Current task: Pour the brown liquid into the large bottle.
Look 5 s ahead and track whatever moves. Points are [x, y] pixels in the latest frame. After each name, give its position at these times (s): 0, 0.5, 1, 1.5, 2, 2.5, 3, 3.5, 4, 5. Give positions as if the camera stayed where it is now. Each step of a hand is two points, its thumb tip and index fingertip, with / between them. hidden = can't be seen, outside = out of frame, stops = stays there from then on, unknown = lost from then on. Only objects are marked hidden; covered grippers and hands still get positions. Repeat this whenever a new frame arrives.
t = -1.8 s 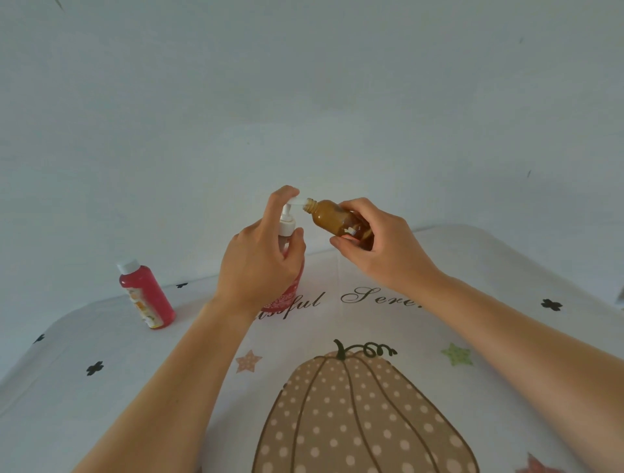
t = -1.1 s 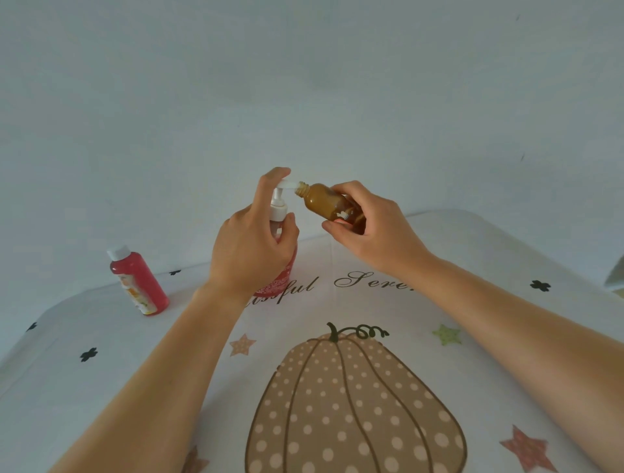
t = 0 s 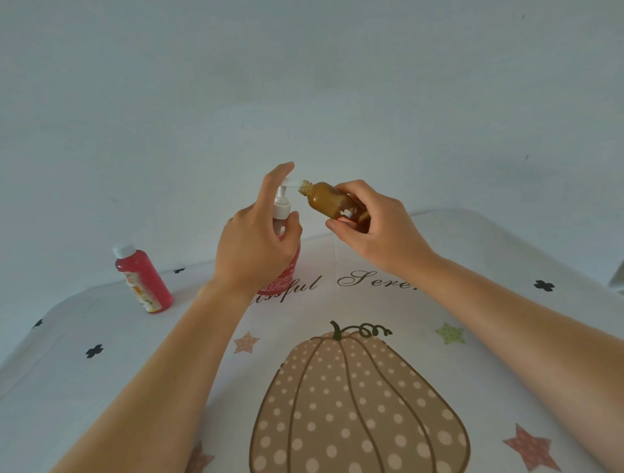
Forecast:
left hand: [291, 213]/[288, 166] [288, 212]/[286, 178] [287, 212]/[283, 171] [287, 212]/[284, 178] [287, 214]/[284, 175] [294, 217]/[283, 174] [286, 208]/[284, 184] [292, 207]/[284, 173] stops

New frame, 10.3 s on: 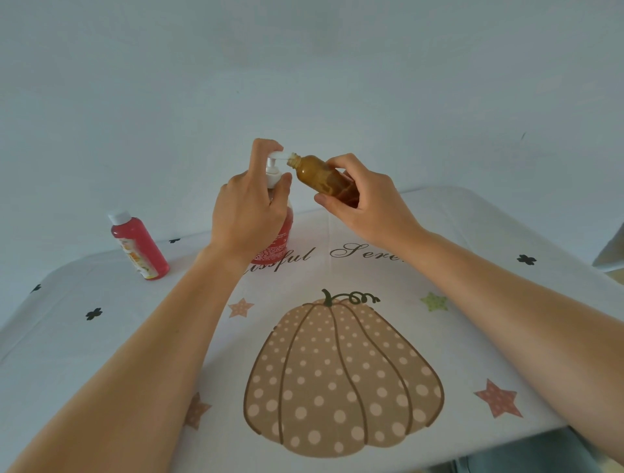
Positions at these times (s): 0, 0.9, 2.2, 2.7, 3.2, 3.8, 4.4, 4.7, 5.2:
left hand: [282, 175]/[275, 150] [282, 175]/[273, 154] [283, 175]/[278, 146] [282, 176]/[279, 136] [282, 175]/[278, 150] [281, 173]/[275, 154] [283, 175]/[278, 144] [283, 173]/[275, 154] [283, 176]/[277, 133]

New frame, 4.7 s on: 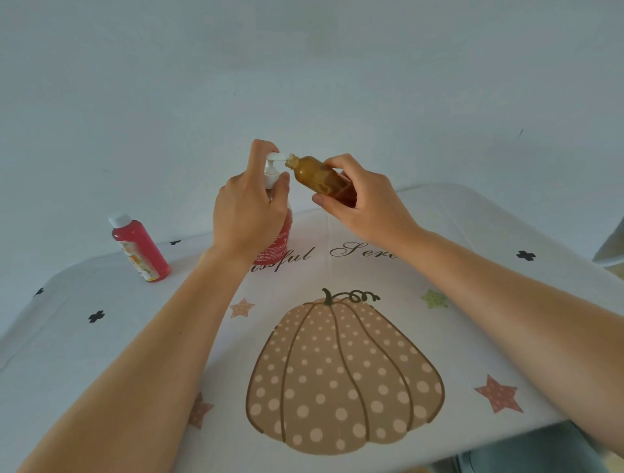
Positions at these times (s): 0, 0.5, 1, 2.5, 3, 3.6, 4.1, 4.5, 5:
small amber bottle: [322, 178] [322, 175] [318, 176] [329, 174] [335, 175] stops
left hand: [281, 173]/[273, 154] [282, 177]/[275, 134] [279, 177]/[272, 147] [279, 131]/[302, 192] [275, 150]/[287, 160] [276, 161]/[281, 166] [288, 148]/[301, 170] [274, 155]/[288, 169] [292, 145]/[296, 193]
right hand: [315, 197]/[324, 173] [316, 192]/[325, 170] [312, 194]/[321, 171] [323, 190]/[329, 168] [328, 193]/[334, 168] [331, 195]/[336, 180] [336, 190]/[353, 185] [339, 191]/[360, 196] [338, 197]/[364, 196]

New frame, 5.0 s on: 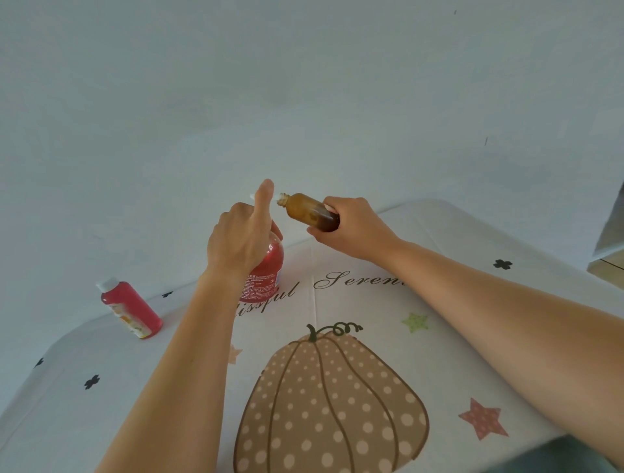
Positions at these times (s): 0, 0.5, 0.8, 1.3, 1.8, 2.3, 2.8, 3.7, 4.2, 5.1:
left hand: [260, 191]/[272, 233] [258, 198]/[266, 193] [265, 192]/[283, 202] [258, 198]/[276, 225] [269, 186]/[272, 236] [266, 191]/[277, 222] [261, 196]/[277, 222] [261, 199]/[281, 222] [263, 192]/[282, 213] [273, 188]/[292, 213]
right hand: [314, 230]/[338, 227] [317, 232]/[341, 235] [326, 235]/[341, 233] stops

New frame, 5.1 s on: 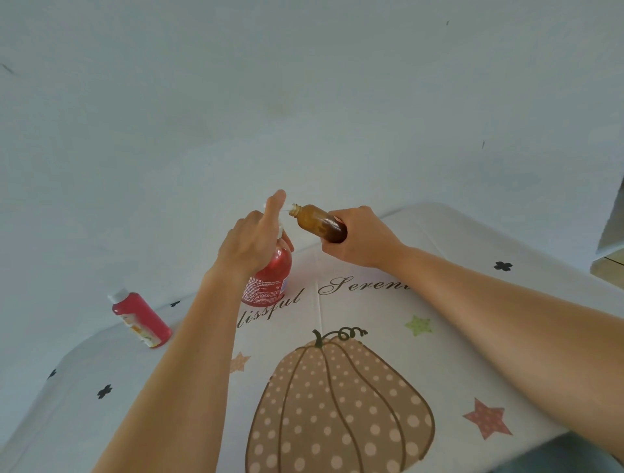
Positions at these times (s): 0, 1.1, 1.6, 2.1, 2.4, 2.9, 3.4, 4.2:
left hand: [277, 198]/[295, 221] [270, 203]/[284, 229] [277, 188]/[283, 239] [263, 221]/[255, 206] [279, 198]/[290, 226] [265, 210]/[266, 199] [271, 205]/[285, 228] [274, 198]/[292, 221]

